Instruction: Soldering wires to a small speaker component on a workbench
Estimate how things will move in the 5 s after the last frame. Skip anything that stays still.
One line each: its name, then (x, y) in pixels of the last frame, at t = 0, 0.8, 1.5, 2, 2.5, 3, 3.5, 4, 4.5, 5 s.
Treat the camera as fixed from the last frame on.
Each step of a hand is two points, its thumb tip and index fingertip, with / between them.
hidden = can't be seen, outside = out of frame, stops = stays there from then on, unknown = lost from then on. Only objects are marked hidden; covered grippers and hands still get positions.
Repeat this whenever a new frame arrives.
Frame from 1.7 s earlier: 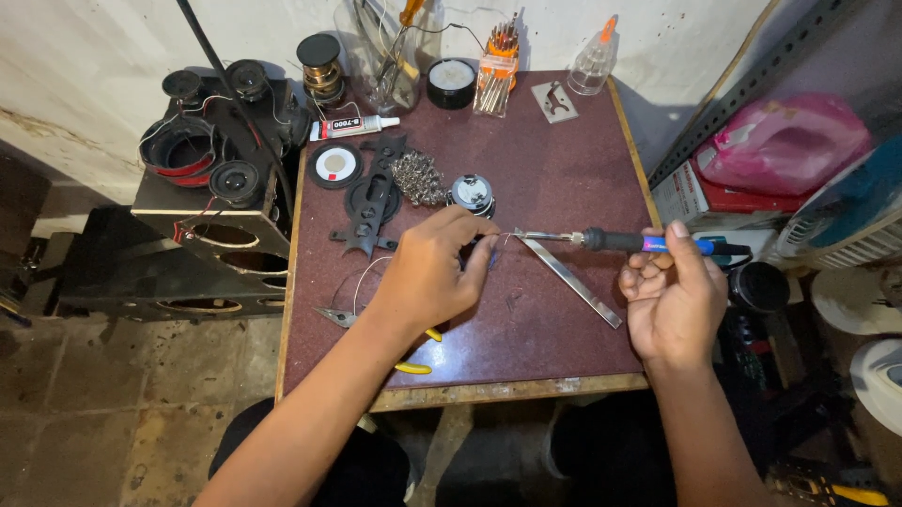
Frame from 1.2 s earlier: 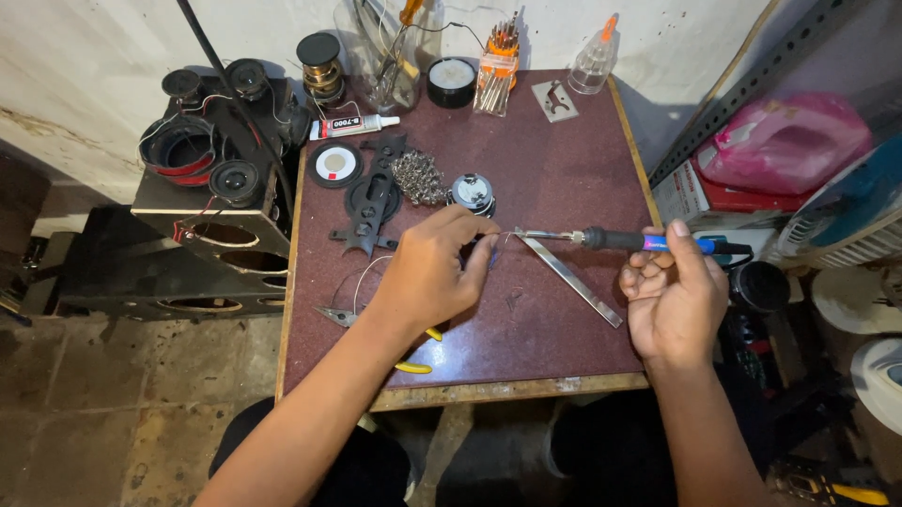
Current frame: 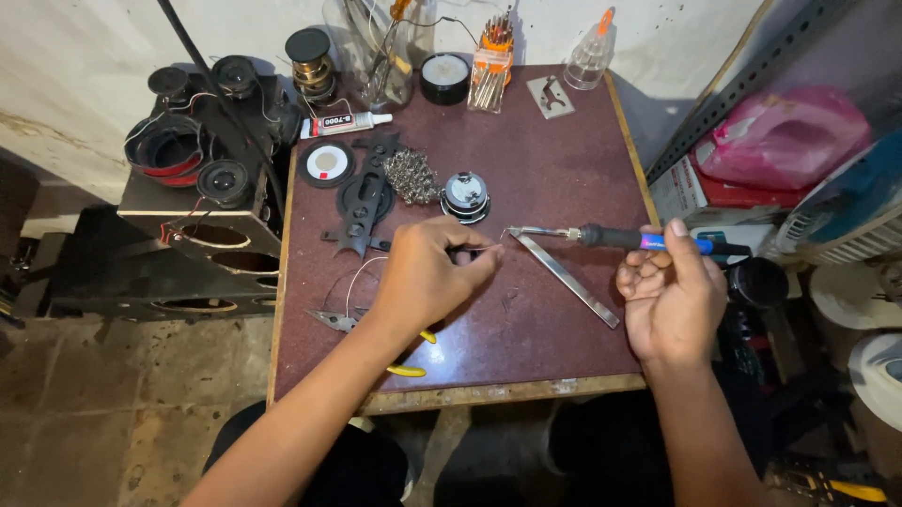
short thin red wire: (483, 248) (485, 247) (484, 247) (484, 247) (485, 246) (484, 246) (485, 246) (481, 247) (484, 247) (467, 232)
left hand: (496, 256)/(496, 245) (494, 255)/(495, 247) (493, 254)/(495, 246) (493, 253)/(495, 245) (492, 252)/(494, 244) (492, 254)/(494, 246) (493, 255)/(495, 248) (495, 253)/(497, 245) (494, 253)/(498, 244) (458, 236)/(473, 241)

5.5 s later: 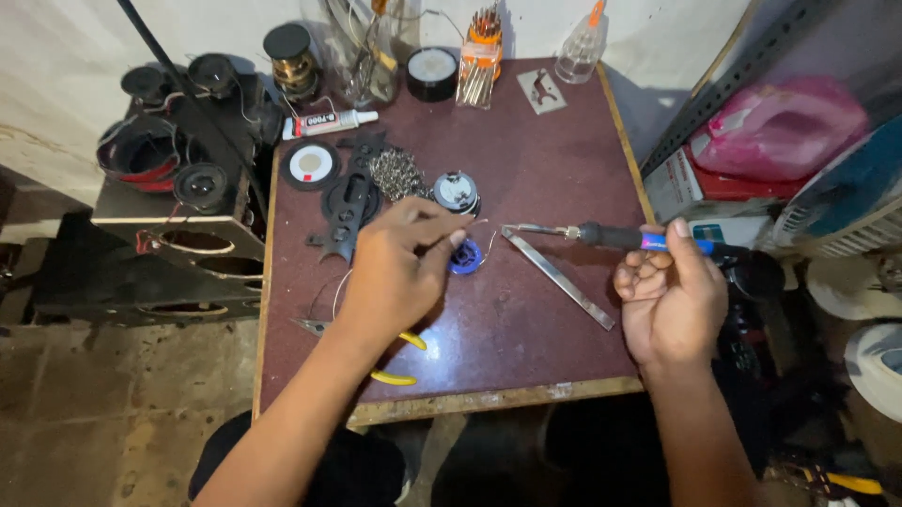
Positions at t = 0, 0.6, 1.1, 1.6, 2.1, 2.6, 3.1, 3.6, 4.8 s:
blue and black soldering iron: (626, 238) (625, 239) (621, 239) (620, 238) (619, 239) (620, 238) (619, 238) (630, 252) (618, 272)
right hand: (679, 223)/(646, 228) (676, 223)/(650, 236) (672, 221)/(645, 235) (670, 221)/(643, 234) (668, 220)/(642, 232) (669, 218)/(640, 232) (668, 219)/(642, 232) (690, 247)/(656, 248) (679, 270)/(646, 268)

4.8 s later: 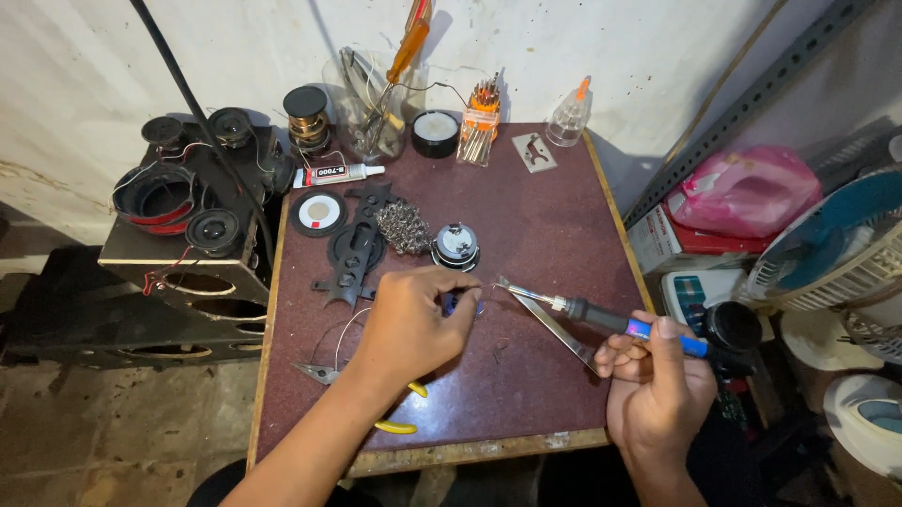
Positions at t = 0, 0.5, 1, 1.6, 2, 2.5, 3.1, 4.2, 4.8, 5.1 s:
right hand: (666, 321)/(636, 318) (665, 321)/(636, 318) (667, 322)/(638, 321) (667, 322)/(635, 320) (668, 322)/(637, 319) (668, 321)/(638, 321) (669, 319)/(640, 319) (656, 326)/(639, 315) (652, 333)/(634, 327) (653, 334)/(635, 328)

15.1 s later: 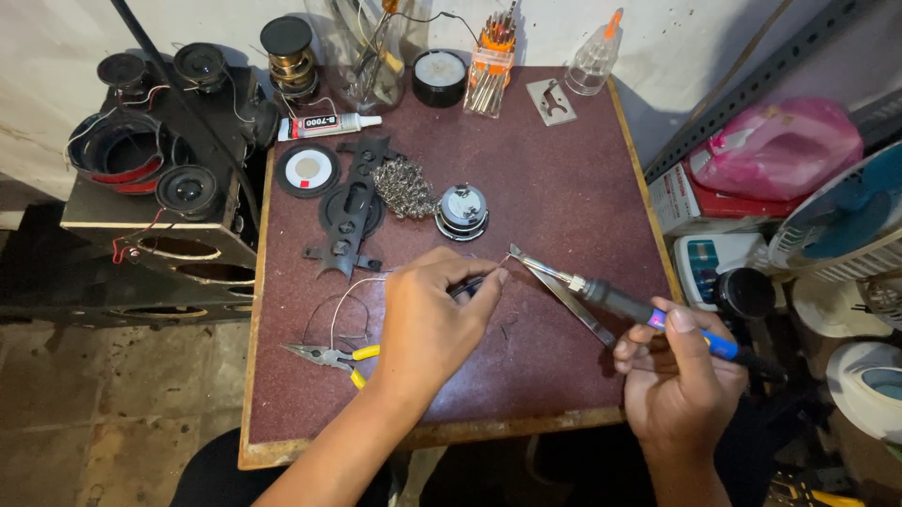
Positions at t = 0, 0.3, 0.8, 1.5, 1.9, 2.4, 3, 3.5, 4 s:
blue and black soldering iron: (633, 307) (632, 307) (633, 307) (638, 303) (646, 297) (651, 258) (642, 251) (639, 250) (627, 225)
short thin red wire: (500, 263) (501, 264) (501, 264) (463, 230) (478, 225) (479, 244) (484, 245) (482, 243) hidden
left hand: (501, 273)/(504, 268) (501, 274)/(503, 267) (501, 273)/(503, 266) (462, 237)/(464, 225) (471, 228)/(480, 225) (473, 249)/(476, 247) (476, 251)/(476, 245) (472, 250)/(478, 250) (588, 283)/(581, 245)
right hand: (679, 315)/(658, 306) (679, 312)/(656, 307) (681, 314)/(659, 305) (685, 311)/(664, 306) (696, 302)/(668, 294) (697, 240)/(665, 250) (682, 233)/(655, 243) (677, 232)/(651, 240) (719, 258)/(649, 227)

